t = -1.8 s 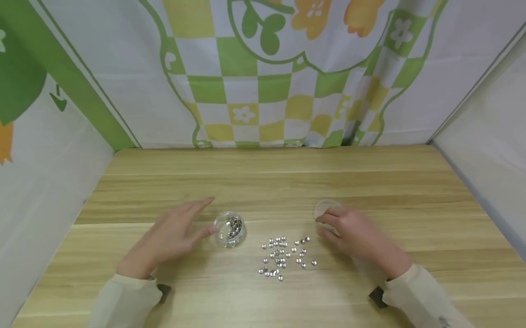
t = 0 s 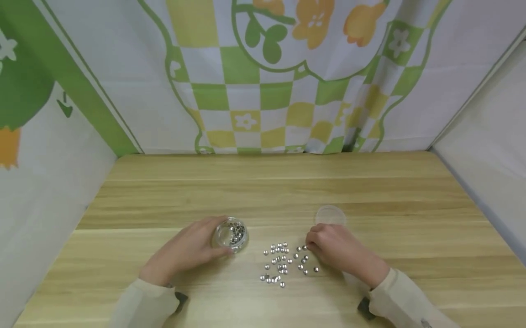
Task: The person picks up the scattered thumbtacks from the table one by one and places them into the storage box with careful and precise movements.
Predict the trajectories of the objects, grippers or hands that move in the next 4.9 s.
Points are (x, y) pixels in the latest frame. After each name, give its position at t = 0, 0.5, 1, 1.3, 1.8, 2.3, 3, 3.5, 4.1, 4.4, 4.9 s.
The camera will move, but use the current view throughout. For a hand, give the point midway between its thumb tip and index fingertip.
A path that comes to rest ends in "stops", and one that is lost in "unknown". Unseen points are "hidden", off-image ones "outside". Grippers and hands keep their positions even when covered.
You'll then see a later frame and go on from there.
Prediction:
silver thumbtack: (308, 244) (290, 237) (243, 229) hidden hidden hidden hidden hidden hidden hidden hidden
silver thumbtack: (304, 247) hidden hidden hidden hidden (306, 246) (303, 247) (284, 233) (238, 231) hidden hidden
right hand: (300, 245) (283, 236) (237, 228) (231, 228) (275, 226) (298, 245) (295, 245) (277, 231) (232, 231) (230, 232) (279, 228)

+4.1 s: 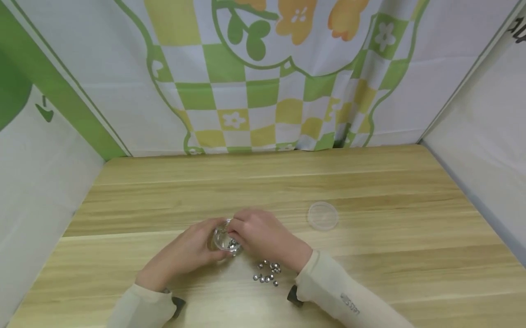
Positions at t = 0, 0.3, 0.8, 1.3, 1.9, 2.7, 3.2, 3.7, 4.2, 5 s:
silver thumbtack: (291, 247) (291, 247) (291, 247) (291, 247) (290, 247) (261, 234) (224, 229) hidden hidden hidden
silver thumbtack: (277, 243) (277, 243) (277, 243) (277, 243) (277, 243) (277, 243) (277, 243) (277, 243) (277, 243) (269, 236)
right hand: (223, 232) (221, 233) (270, 227) (290, 240) (283, 246) (254, 232) (219, 229) (240, 225) (271, 234) (261, 234)

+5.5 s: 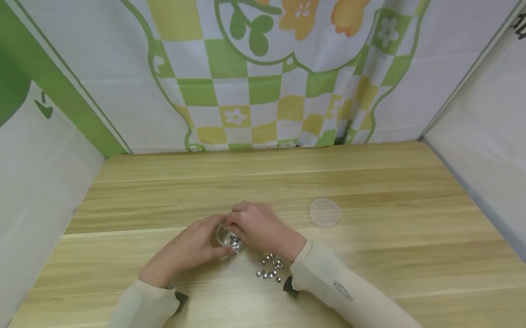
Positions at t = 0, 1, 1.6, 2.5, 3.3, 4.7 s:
silver thumbtack: hidden hidden (275, 238) (231, 223) hidden hidden
silver thumbtack: (274, 240) (274, 240) hidden hidden hidden (247, 229)
right hand: (222, 226) (261, 225) (266, 240) (225, 222) (243, 223) (240, 231)

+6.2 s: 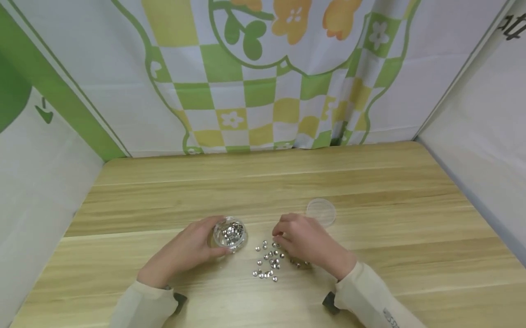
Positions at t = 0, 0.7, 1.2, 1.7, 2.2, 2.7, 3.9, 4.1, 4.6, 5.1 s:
silver thumbtack: (275, 244) (263, 234) (222, 231) hidden hidden hidden hidden hidden hidden hidden
right hand: (266, 237) (256, 234) (217, 231) (218, 230) (270, 225) (272, 242) (216, 230) (225, 227) (279, 238) (282, 247)

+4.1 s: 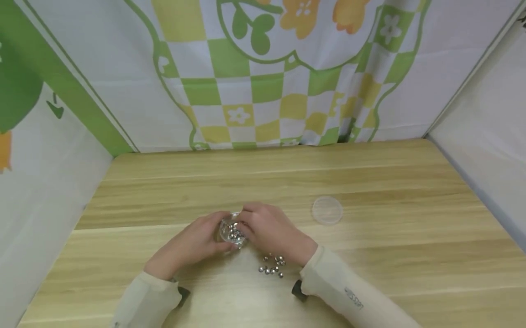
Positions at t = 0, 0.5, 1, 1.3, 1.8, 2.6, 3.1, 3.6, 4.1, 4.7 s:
silver thumbtack: (294, 246) (294, 246) (294, 245) (293, 245) (294, 244) (280, 232) (231, 229) hidden hidden hidden
right hand: (231, 223) (284, 235) (287, 244) (288, 244) (289, 244) (275, 232) (225, 230) (251, 223) (265, 237) (262, 233)

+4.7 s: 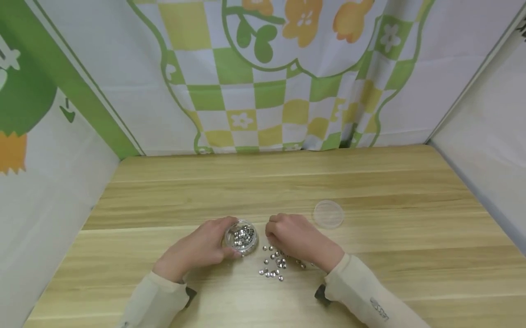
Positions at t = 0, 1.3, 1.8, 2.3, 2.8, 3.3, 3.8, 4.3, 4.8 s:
silver thumbtack: (270, 239) (265, 244) (248, 230) hidden hidden hidden hidden hidden hidden
silver thumbtack: (265, 248) (265, 248) (249, 232) (249, 232) hidden hidden hidden hidden hidden
silver thumbtack: (273, 256) (273, 256) (273, 256) (273, 256) (273, 256) (272, 249) (249, 231) (241, 232) hidden
right hand: (263, 236) (259, 247) (244, 230) (243, 233) (265, 244) (265, 244) (244, 231) (235, 231) (279, 245)

